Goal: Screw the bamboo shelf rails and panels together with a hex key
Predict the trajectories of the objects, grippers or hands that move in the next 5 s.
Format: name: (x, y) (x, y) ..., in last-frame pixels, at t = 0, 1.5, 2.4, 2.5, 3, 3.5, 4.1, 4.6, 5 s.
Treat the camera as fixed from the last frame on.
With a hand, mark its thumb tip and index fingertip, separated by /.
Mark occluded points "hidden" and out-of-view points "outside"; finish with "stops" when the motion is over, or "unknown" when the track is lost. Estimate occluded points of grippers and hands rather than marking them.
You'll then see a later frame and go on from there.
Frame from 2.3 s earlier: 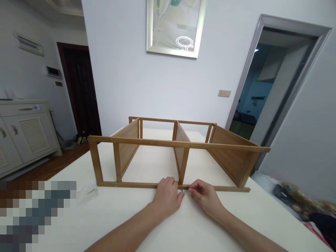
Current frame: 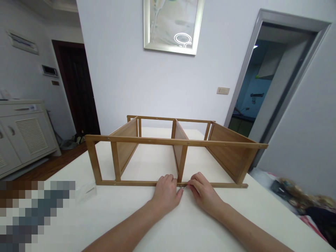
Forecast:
small metal hex key: (184, 184) (185, 185) (186, 191) (186, 189) (201, 158) (190, 143) (189, 148) stops
left hand: (180, 187)/(176, 186) (180, 187)/(176, 185) (172, 183)/(177, 189) (172, 183)/(177, 189) (169, 188)/(169, 194) (175, 182)/(170, 185) (189, 156)/(183, 146) (186, 151)/(184, 146) (185, 150)/(184, 147)
right hand: (191, 183)/(187, 186) (191, 185)/(187, 188) (196, 188)/(191, 193) (197, 187)/(191, 191) (213, 161)/(207, 160) (197, 141)/(192, 146) (195, 141)/(193, 149) (195, 143)/(191, 150) (197, 148)/(189, 151)

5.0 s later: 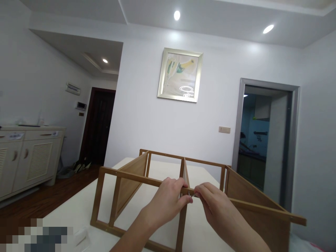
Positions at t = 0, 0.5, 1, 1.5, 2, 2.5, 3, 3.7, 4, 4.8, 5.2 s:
bamboo three-tier shelf: (184, 189) (184, 189) (184, 189) (184, 190) (184, 190) (185, 190) (185, 191) (185, 192) (185, 194) (182, 194) (173, 188)
small metal hex key: (192, 195) (191, 195) (192, 194) (192, 193) (191, 192) (194, 188) (195, 190) (190, 189) (189, 189) (230, 183) (251, 210)
left hand: (190, 197)/(189, 192) (188, 196)/(189, 192) (189, 197)/(189, 194) (188, 195)/(190, 193) (191, 195)/(190, 194) (189, 192)/(189, 193) (189, 192)/(189, 193) (189, 191)/(190, 193) (182, 191)/(188, 193) (180, 184)/(177, 184) (166, 171)/(157, 178)
right hand: (201, 194)/(194, 198) (201, 195)/(193, 200) (204, 195)/(194, 200) (204, 193)/(196, 197) (197, 188)/(194, 195) (198, 186)/(193, 183) (199, 186)/(198, 186) (197, 189)/(191, 191) (195, 188)/(192, 197) (235, 184)/(230, 186) (258, 218)/(253, 214)

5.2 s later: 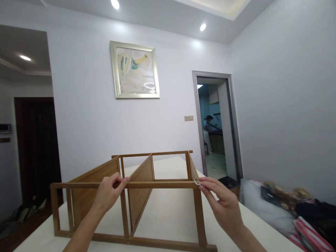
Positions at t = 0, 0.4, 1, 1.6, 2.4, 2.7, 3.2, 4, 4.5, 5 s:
bamboo three-tier shelf: (139, 190) (134, 196) (125, 201) (121, 200) stops
small metal hex key: (197, 183) (190, 204) (193, 220) (188, 217) (184, 211) (183, 210) (182, 208) (186, 210) (189, 210) (189, 211)
left hand: (129, 176)/(120, 187) (131, 177)/(129, 180) (188, 223)/(189, 205) (184, 220)/(186, 209) (183, 213)/(185, 205) (183, 212)/(186, 207) (182, 212)/(186, 207) stops
right hand: (202, 186)/(198, 186) (197, 208)/(192, 205) (210, 230)/(194, 217) (208, 225)/(189, 214) (196, 213)/(187, 213) (196, 208)/(183, 212) (193, 205)/(184, 216) (198, 212)/(187, 206) (201, 211)/(195, 206) (201, 217)/(194, 216)

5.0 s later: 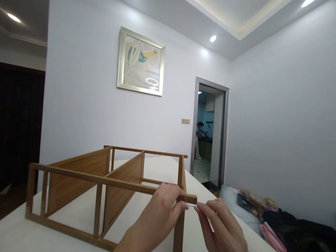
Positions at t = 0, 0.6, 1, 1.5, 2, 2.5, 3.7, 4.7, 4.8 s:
bamboo three-tier shelf: (124, 190) (125, 190) (126, 190) (126, 184) (123, 181) stops
small metal hex key: (191, 204) (191, 205) (190, 205) (187, 227) outside outside outside (175, 251) (174, 251)
left hand: (181, 203)/(186, 201) (181, 203)/(186, 200) (180, 203)/(186, 199) (176, 192)/(182, 189) (166, 249)/(169, 238) outside/(170, 249) outside/(169, 251) outside/(169, 251) outside/(170, 250)
right hand: (202, 210)/(197, 208) (201, 210)/(196, 206) (204, 209)/(194, 205) (198, 229)/(190, 229) outside (185, 251)/outside (179, 251)/(177, 251) (178, 245)/(176, 248) (180, 247)/(175, 245)

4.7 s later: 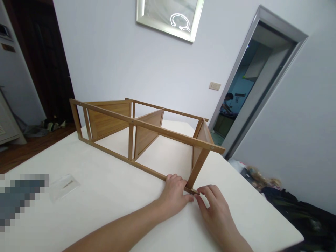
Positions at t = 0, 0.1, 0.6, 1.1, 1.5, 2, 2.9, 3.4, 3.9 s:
left hand: (194, 196)/(187, 192) (194, 196)/(188, 191) (194, 196)/(187, 191) (193, 196)/(187, 191) (194, 196)/(187, 191) (196, 198)/(185, 189) (193, 197)/(185, 189) (190, 196)/(186, 190) (186, 194)/(185, 190)
right hand: (200, 192)/(197, 193) (201, 194)/(196, 191) (203, 198)/(197, 193) (204, 196)/(201, 199) (204, 196)/(201, 198) (202, 197)/(201, 199) (202, 199)/(200, 204) (206, 198)/(203, 205) (207, 198)/(204, 206)

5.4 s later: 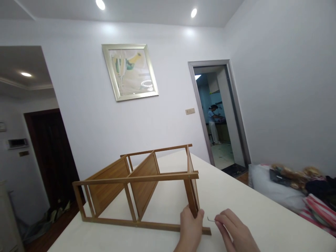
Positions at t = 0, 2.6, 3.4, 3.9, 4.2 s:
bamboo three-tier shelf: (144, 185) (161, 181) (177, 179) stops
small metal hex key: (212, 220) hidden hidden (141, 250) outside
left hand: (199, 210)/(201, 208) (147, 236)/(136, 211) (129, 226)/(127, 207) (128, 223)/(133, 216) (133, 222)/(135, 211)

